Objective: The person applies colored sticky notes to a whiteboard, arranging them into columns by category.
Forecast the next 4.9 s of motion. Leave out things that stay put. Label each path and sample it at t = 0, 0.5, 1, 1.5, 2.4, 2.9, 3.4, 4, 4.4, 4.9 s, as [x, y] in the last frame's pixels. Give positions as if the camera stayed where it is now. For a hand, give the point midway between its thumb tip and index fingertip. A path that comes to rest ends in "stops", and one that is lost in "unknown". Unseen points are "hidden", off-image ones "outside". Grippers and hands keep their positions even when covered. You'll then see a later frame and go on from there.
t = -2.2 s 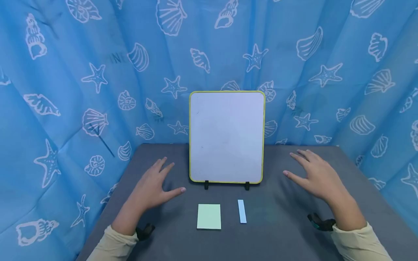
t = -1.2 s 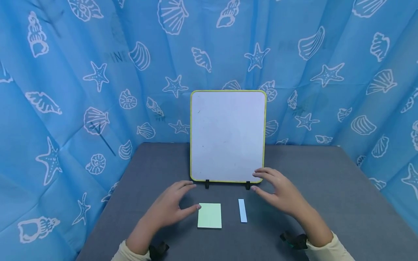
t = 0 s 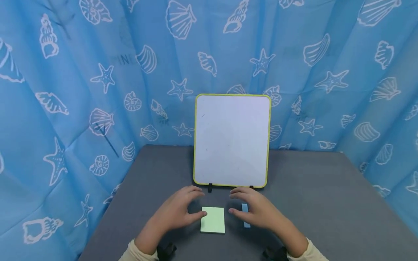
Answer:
light green square sticky note: [213, 220] [213, 220] [213, 220] [213, 220] [213, 219] [213, 218] [213, 214] [211, 213] [213, 212] [215, 210]
left hand: [210, 205] [213, 215] [215, 222] [215, 224] [216, 223] [215, 220] [216, 218] [214, 213] [214, 218] [216, 225]
right hand: [232, 205] [225, 212] [222, 220] [221, 223] [221, 225] [220, 223] [220, 222] [221, 217] [222, 213] [222, 209]

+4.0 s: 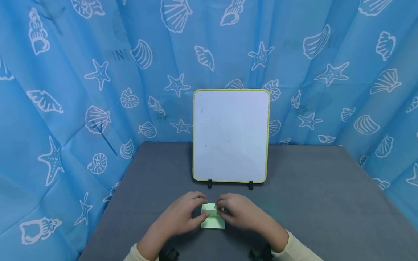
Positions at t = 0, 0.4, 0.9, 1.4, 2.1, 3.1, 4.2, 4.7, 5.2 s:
light green square sticky note: [211, 210] [213, 209] [214, 206] [214, 205] [215, 203] [215, 199] [222, 184] [227, 166] [227, 138]
left hand: [214, 210] [213, 215] [216, 221] [215, 226] [213, 227] [213, 226] [213, 226] [219, 219] [223, 204]
right hand: [220, 213] [222, 210] [222, 206] [223, 204] [223, 200] [226, 196] [233, 183] [240, 167] [241, 141]

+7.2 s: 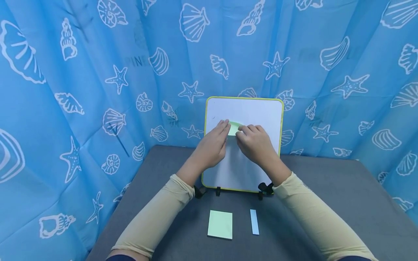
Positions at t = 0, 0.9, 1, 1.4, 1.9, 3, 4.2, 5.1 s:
left hand: [233, 131] [231, 133] [232, 133] [232, 133] [230, 134] [230, 187] [223, 228] [223, 225]
right hand: [241, 136] [240, 137] [241, 138] [240, 139] [250, 141] [239, 193] [225, 230] [225, 228]

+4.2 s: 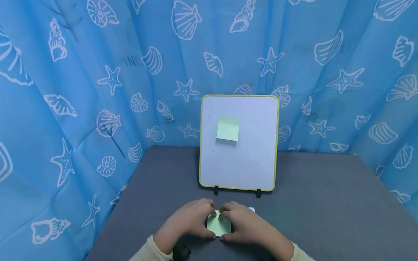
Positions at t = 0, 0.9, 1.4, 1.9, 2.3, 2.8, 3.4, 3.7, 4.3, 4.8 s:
light green square sticky note: [219, 223] [218, 222] [216, 219] [216, 216] [217, 215] [220, 214] [220, 212] [221, 210] stops
left hand: [221, 228] [221, 224] [221, 219] [220, 217] [225, 216] [219, 233] stops
right hand: [223, 229] [223, 227] [223, 224] [224, 221] [226, 216] [227, 214] [228, 212] [228, 211] [229, 210] [230, 208]

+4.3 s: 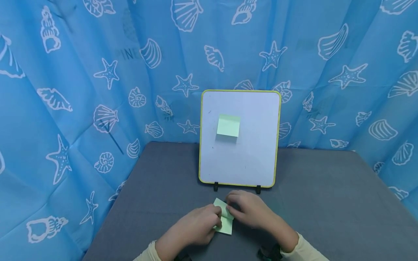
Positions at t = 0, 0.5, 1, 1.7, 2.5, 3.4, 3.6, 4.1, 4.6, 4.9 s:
light green square sticky note: [222, 207] [223, 206] [225, 205] [227, 203] [233, 191] [230, 173] [229, 167] [228, 154] [229, 148] [228, 148]
right hand: [229, 208] [231, 206] [233, 203] [236, 201] [242, 191] [242, 174] [241, 169] [240, 156] [241, 152] [241, 151]

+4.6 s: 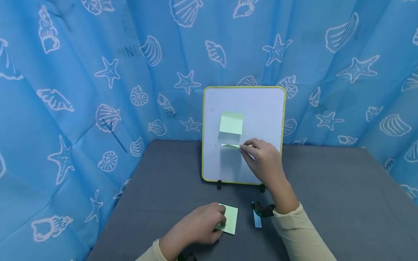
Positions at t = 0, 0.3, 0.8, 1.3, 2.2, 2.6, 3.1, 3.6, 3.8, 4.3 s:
light green square sticky note: [231, 146] [231, 146] [230, 148] [231, 150] [231, 155] stops
left hand: [226, 230] [229, 230] [228, 185] [230, 153] [233, 160] stops
right hand: [244, 150] [244, 150] [242, 153] [240, 157] [238, 166] [238, 164] [235, 159] [236, 156] stops

